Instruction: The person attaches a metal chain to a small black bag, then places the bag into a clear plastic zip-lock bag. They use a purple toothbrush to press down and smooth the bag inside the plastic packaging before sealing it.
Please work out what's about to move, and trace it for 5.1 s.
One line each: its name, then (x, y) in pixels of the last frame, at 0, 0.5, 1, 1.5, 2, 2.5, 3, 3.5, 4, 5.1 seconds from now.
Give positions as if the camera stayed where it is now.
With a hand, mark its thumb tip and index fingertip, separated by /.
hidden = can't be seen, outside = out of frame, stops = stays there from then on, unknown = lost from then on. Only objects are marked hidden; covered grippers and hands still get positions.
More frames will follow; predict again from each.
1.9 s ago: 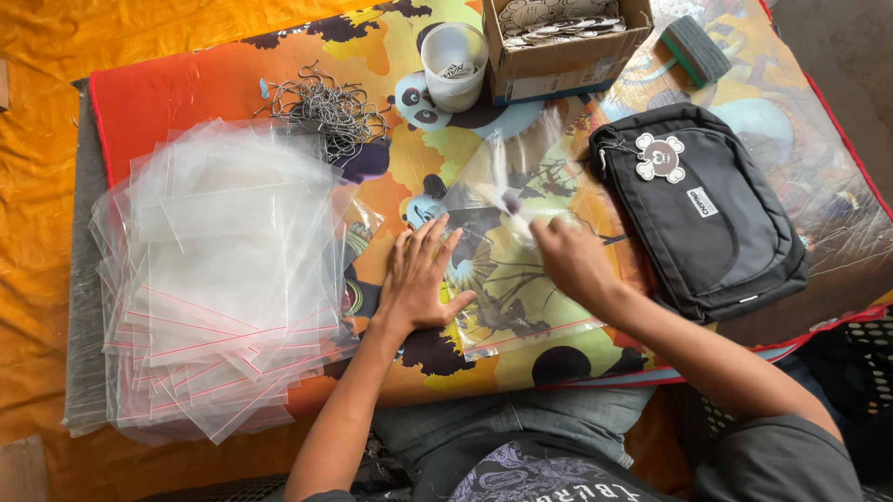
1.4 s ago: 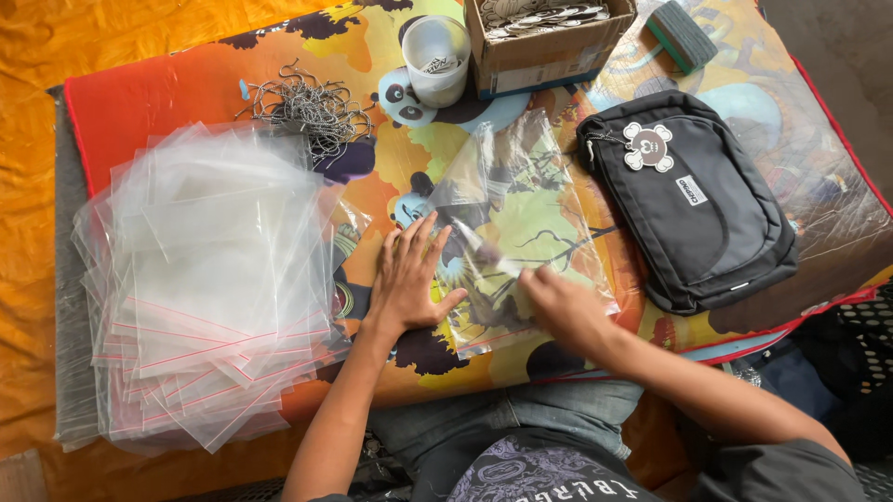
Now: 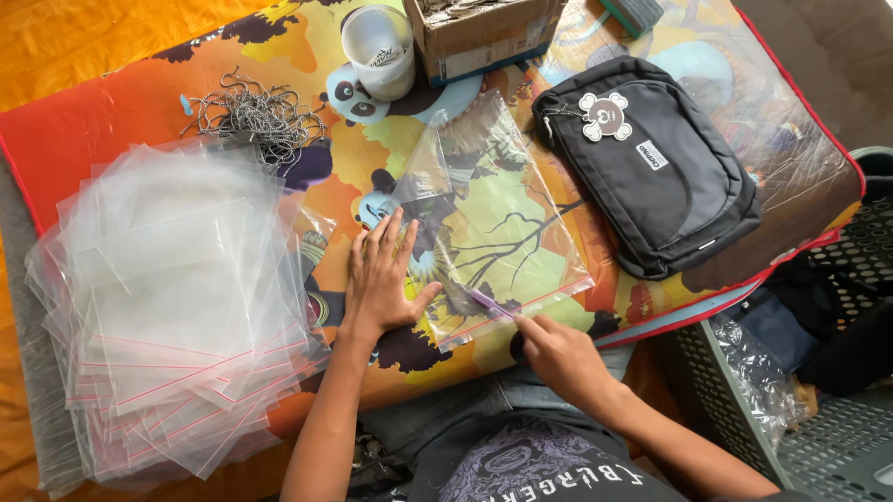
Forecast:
clear zip-lock bag: (495, 226) (492, 225) (491, 228) (485, 223) (476, 221) (471, 220) (473, 219) (480, 224) (488, 219) (486, 253)
purple toothbrush: (502, 310) (581, 298) (540, 298) (488, 309) (464, 262) (449, 248) (470, 255) (528, 182) (542, 185) (602, 191)
left hand: (439, 286)/(416, 223) (440, 287)/(417, 225) (440, 286)/(415, 224) (423, 269)/(414, 226) (417, 266)/(413, 225) (412, 268)/(409, 224) (419, 269)/(410, 224) (434, 285)/(411, 225) (434, 284)/(423, 231) (395, 241)/(408, 255)
right hand: (531, 338)/(519, 326) (595, 320)/(590, 317) (554, 323)/(550, 317) (503, 335)/(488, 324) (493, 279)/(477, 269) (471, 263)/(444, 250) (503, 266)/(491, 261) (550, 212)/(544, 198) (562, 216)/(560, 200) (551, 265)/(583, 232)

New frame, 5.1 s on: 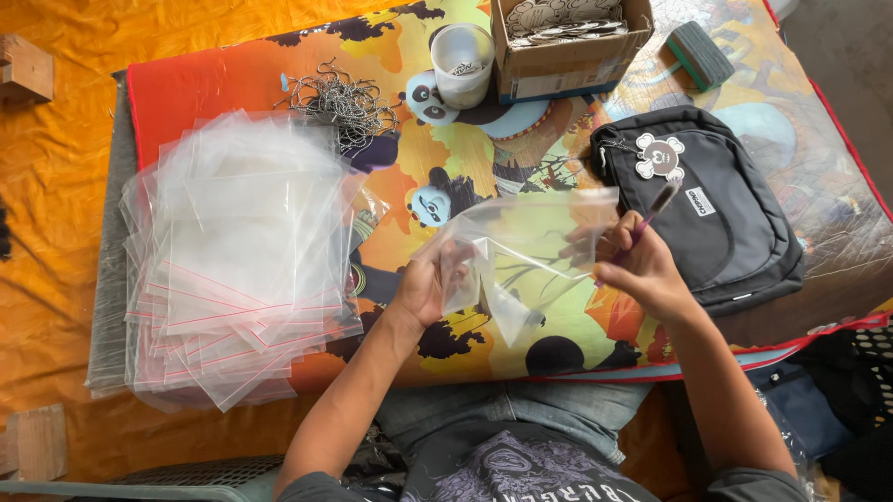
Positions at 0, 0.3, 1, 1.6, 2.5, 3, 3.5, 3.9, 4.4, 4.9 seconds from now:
clear zip-lock bag: (527, 254) (527, 233) (524, 242) (510, 237) (515, 232) (518, 231) (518, 230) (518, 230) (524, 242) (516, 230)
purple toothbrush: (650, 213) (655, 167) (576, 141) (533, 180) (500, 251) (494, 271) (502, 311) (502, 314) (462, 181) (479, 226)
left hand: (444, 230)/(454, 245) (415, 209)/(463, 242) (457, 202)/(439, 209) (470, 215)/(471, 193) (448, 242)/(460, 219) (444, 240)/(460, 219) (446, 241)/(461, 219) (445, 242)/(461, 219) (449, 277)/(458, 215) (449, 270)/(443, 212)
right hand: (589, 273)/(624, 249) (605, 201)/(639, 203) (553, 183)/(568, 174) (521, 229)/(549, 203) (523, 262)/(513, 250) (524, 287)/(510, 282) (522, 325)/(522, 323) (523, 326)/(517, 322) (482, 193)/(475, 187) (503, 236)/(490, 231)

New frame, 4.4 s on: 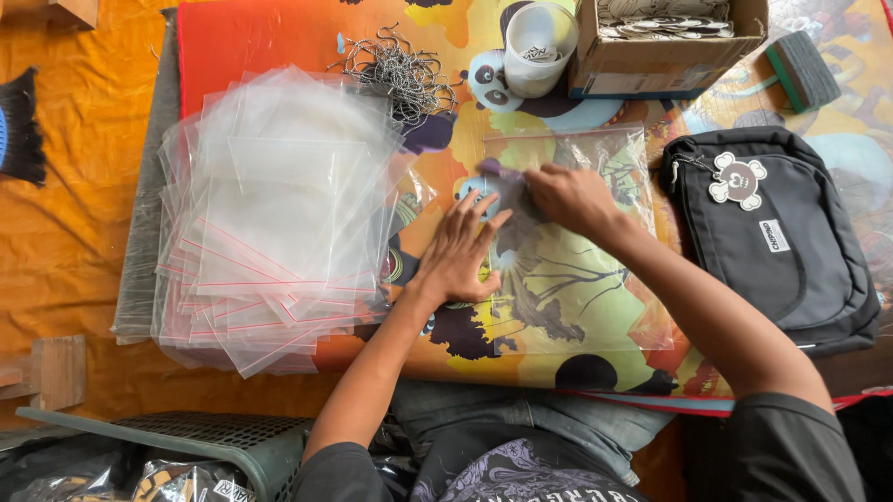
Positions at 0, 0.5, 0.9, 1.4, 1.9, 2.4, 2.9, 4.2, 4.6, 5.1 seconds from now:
purple toothbrush: (516, 174) (527, 226) (541, 209) (565, 211) (594, 201) (612, 219) (603, 247) (642, 301) (642, 324) (626, 368)
left hand: (489, 275)/(510, 212) (490, 268)/(495, 207) (491, 269)/(495, 202) (492, 270)/(498, 207) (494, 268)/(502, 208) (493, 268)/(502, 209) (494, 268)/(505, 211) stops
right hand: (535, 190)/(529, 182) (552, 240)/(538, 232) (558, 231)/(551, 215) (590, 241)/(574, 221) (606, 242)/(602, 220) (619, 253)/(621, 237) (617, 291)/(610, 263) (637, 334)/(643, 308) (644, 358)/(640, 337) (636, 403)/(634, 375)

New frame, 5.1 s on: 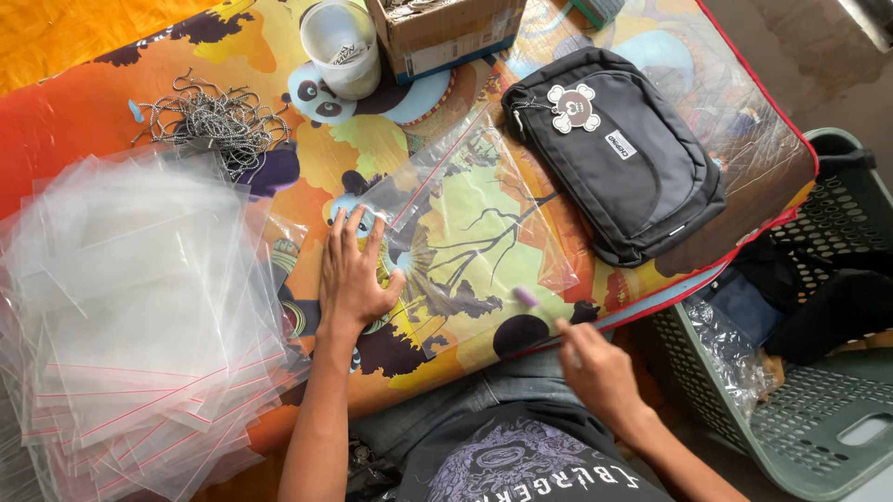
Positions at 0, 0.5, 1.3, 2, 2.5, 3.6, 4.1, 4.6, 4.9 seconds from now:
clear zip-lock bag: (472, 230) (470, 232) (466, 238) (461, 236) (460, 238) (451, 232) (449, 226) (458, 240) (476, 282)
purple toothbrush: (550, 317) (584, 302) (469, 329) (448, 372) (431, 345) (365, 164) (430, 100) (459, 67) (459, 67)
left hand: (396, 272)/(381, 218) (396, 272)/(381, 218) (392, 279)/(378, 222) (386, 280)/(377, 223) (380, 268)/(377, 223) (409, 278)/(373, 225) (404, 275)/(402, 246) (396, 259)/(392, 258) (393, 261)/(393, 273)
right hand: (569, 344)/(558, 320) (598, 329)/(596, 313) (495, 344)/(486, 340) (484, 371)/(468, 363) (461, 341)/(444, 337) (397, 177)/(383, 170) (458, 107)/(450, 97) (467, 142)/(455, 127) (520, 233)/(490, 217)

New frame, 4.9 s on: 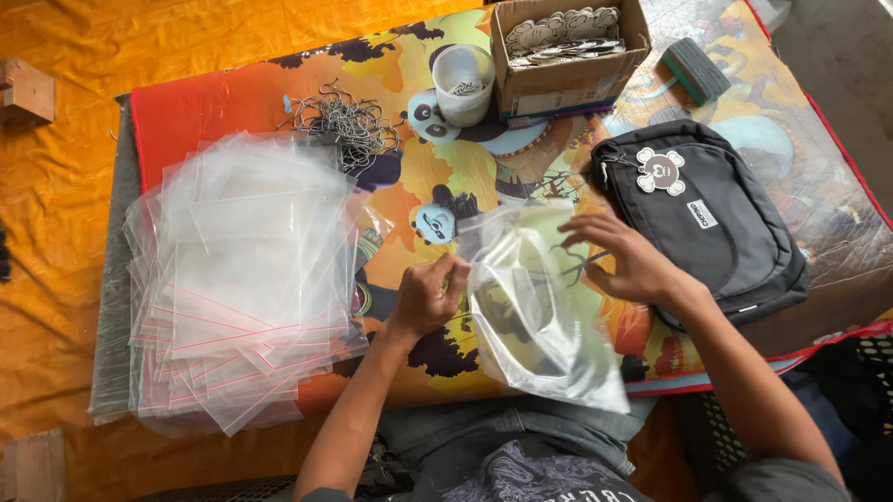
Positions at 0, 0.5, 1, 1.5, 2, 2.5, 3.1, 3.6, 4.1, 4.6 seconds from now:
clear zip-lock bag: (537, 304) (527, 252) (518, 246) (527, 260) (512, 248) (538, 251) (546, 251) (546, 259) stops
left hand: (468, 267)/(463, 278) (472, 268)/(477, 277) (428, 239)/(412, 236) (486, 244)/(475, 205) (487, 238)/(487, 201) (509, 324)/(503, 316) (514, 300)/(509, 307) (528, 319)/(518, 321) (509, 325)/(510, 321) (471, 338)/(475, 320)
right hand: (590, 269)/(565, 248) (598, 278)/(589, 277) (583, 255)/(581, 256) (574, 269)/(581, 265) (510, 272)/(515, 221) (517, 271)/(517, 219) (534, 312)/(520, 278) (537, 316)/(537, 317) (553, 314)/(538, 305) (618, 304)/(593, 287)

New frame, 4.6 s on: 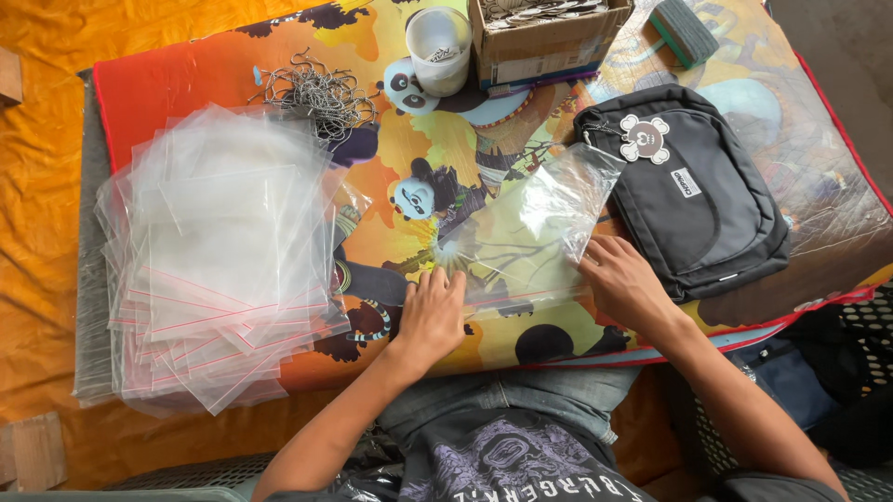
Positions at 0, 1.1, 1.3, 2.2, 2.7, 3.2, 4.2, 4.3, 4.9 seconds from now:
clear zip-lock bag: (533, 234) (526, 241) (518, 241) (511, 226) (508, 228) (524, 232) (455, 246) stops
small black bag with tag: (684, 191) (684, 191) (684, 191) (684, 191) (671, 190) (680, 207) (556, 242) (553, 240) (526, 228)
left hand: (451, 313)/(455, 295) (503, 255)/(490, 228) (482, 224)/(474, 226) (488, 208)/(489, 171) (489, 176)/(487, 140) (522, 185)/(533, 164) (437, 176)/(435, 145) (438, 183)/(442, 155) (461, 227)/(441, 216)
right hand: (599, 276)/(574, 259) (597, 282)/(525, 235) (598, 277)/(544, 239) (526, 299)/(519, 229) (699, 183)/(737, 155) (723, 220)/(735, 206) (609, 238)/(620, 207) (605, 238)/(616, 204) (566, 224)/(569, 189)

